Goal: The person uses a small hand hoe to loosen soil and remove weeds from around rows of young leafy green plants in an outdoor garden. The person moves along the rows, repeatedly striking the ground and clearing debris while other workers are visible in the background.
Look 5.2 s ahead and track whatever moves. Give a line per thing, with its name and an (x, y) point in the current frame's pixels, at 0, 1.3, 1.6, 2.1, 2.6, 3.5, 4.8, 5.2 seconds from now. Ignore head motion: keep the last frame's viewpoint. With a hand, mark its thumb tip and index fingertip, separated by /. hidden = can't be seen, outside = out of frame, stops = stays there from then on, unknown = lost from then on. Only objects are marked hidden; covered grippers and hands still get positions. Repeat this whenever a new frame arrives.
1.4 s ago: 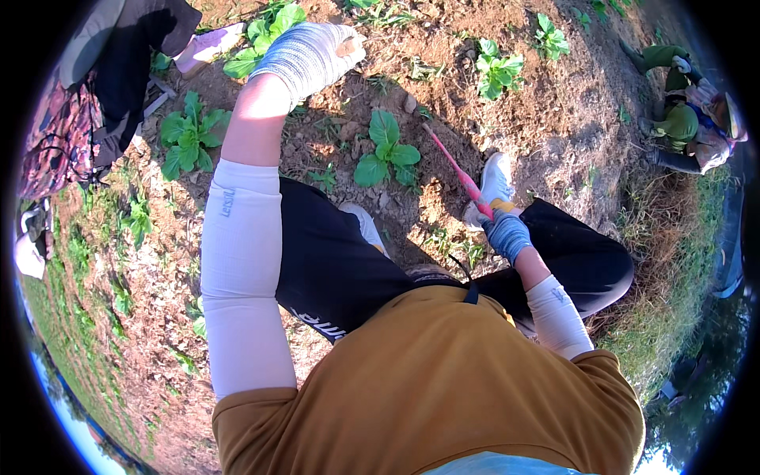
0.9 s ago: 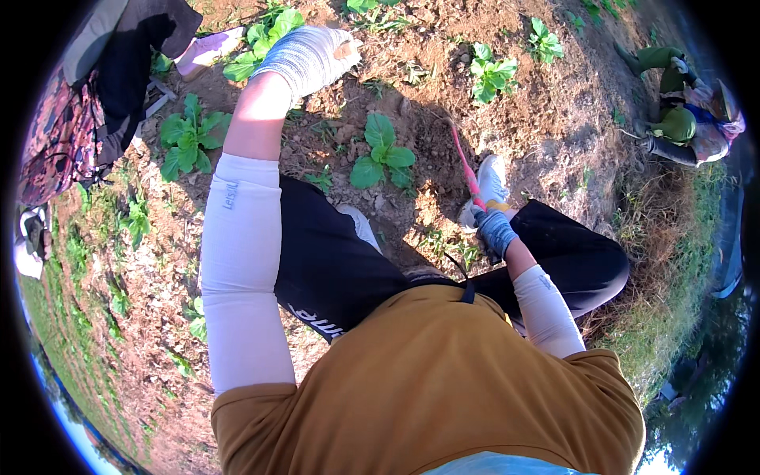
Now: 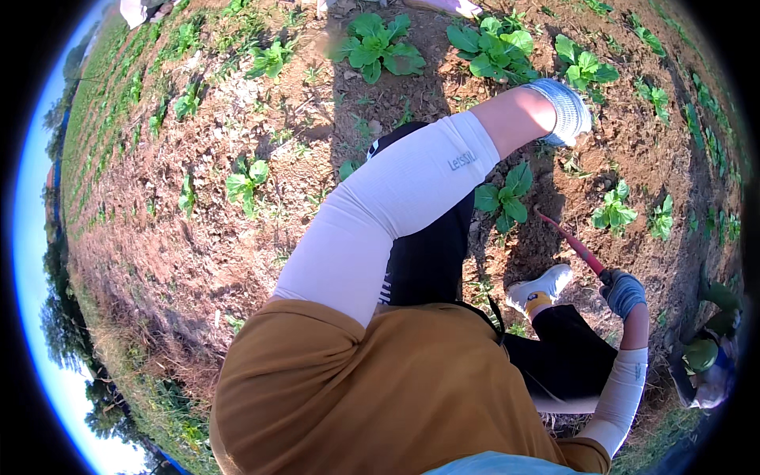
red-handled hand hoe: (581, 251) (595, 228) (596, 254) (635, 249) (644, 248) (406, 214) (64, 259) (85, 277)
left hand: (571, 143)/(572, 134) (585, 277)/(582, 273) (550, 331)/(543, 320) (355, 288)/(356, 289) (367, 440)/(348, 413) (178, 348)/(185, 346) (58, 264)/(79, 286) (77, 256)/(77, 274)
right hand: (604, 290)/(611, 282) (614, 259)/(615, 257) (599, 290)/(602, 294) (644, 280)/(649, 291) (661, 283)/(664, 292) (454, 273)/(469, 303) (58, 221)/(73, 251) (80, 243)/(98, 254)

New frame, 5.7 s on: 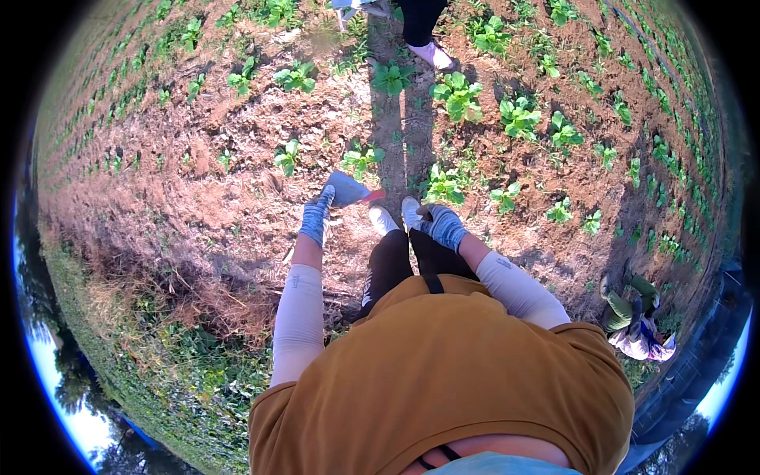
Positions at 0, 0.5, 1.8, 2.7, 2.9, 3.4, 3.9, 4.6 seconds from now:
red-handled hand hoe: (375, 196) (430, 228) (467, 218) (382, 202) (376, 210) (397, 222) (391, 209) (402, 163)
left hand: (331, 186)/(334, 191) (359, 183)/(355, 195) (164, 161)/(151, 161) (316, 208)/(316, 211) (321, 199)/(322, 199) (375, 212)/(375, 205) (355, 198)/(356, 192) (343, 156)/(342, 153)
right hand: (416, 225)/(421, 208) (439, 242)/(450, 235) (460, 231)/(463, 236) (375, 219)/(381, 223) (370, 223)/(369, 227) (386, 233)/(382, 239) (380, 217)/(376, 223) (395, 172)/(389, 177)

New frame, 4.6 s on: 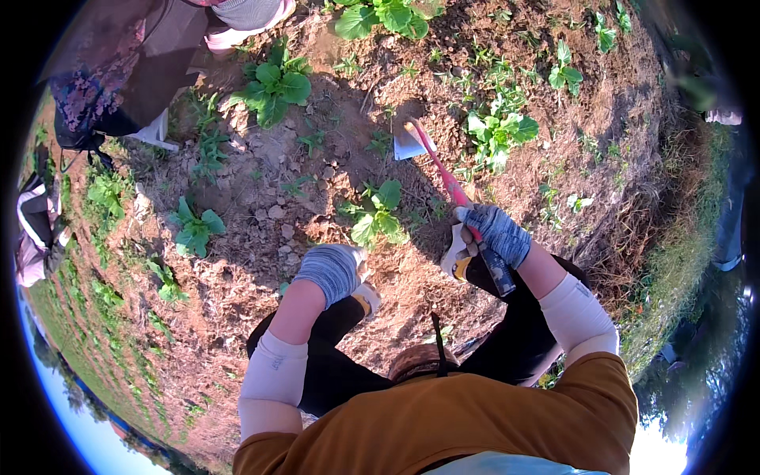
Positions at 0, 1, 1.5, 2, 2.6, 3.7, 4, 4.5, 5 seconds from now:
red-handled hand hoe: (450, 183) (365, 121) (341, 78) (371, 130) (331, 93) (290, 158) (303, 179) (233, 173) (272, 168)
left hand: (360, 270)/(353, 263) (376, 270)/(377, 259) (360, 261)/(359, 254) (361, 273)/(362, 261) (358, 269)/(356, 259) (367, 253)/(374, 235) (357, 264)/(364, 255) (349, 265)/(356, 255) (346, 254)/(351, 242)
right hand: (460, 210)/(458, 225) (365, 145)/(370, 147) (346, 99)/(354, 101) (374, 153)/(377, 163) (336, 109)/(342, 116) (309, 177)/(319, 170) (315, 198)/(324, 189) (250, 188)/(257, 177) (283, 187)/(296, 181)

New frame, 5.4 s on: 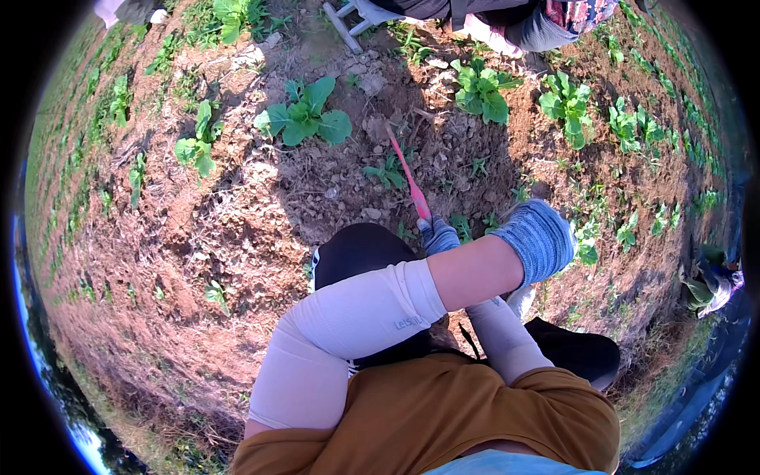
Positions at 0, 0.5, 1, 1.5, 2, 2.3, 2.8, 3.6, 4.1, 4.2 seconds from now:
red-handled hand hoe: (417, 195) (421, 154) (385, 116) (418, 168) (375, 175) (374, 212) (439, 192) (419, 181) (457, 154) (457, 149)
left hand: (548, 248)/(549, 244) (544, 236)/(545, 235) (547, 232)/(546, 232) (545, 237)/(546, 235) (547, 244)/(550, 240) (544, 254)/(546, 248) (547, 253)/(549, 249) (555, 260)/(554, 256) (532, 254)/(534, 245) (536, 257)/(539, 248)
right hand: (423, 220)/(430, 219) (419, 174)/(427, 180) (390, 139)/(400, 138) (421, 188)/(428, 186) (381, 197)/(387, 195) (385, 235)/(390, 233) (450, 219)/(452, 213) (429, 207)/(430, 205) (457, 178)/(454, 185) (458, 171)/(455, 178)

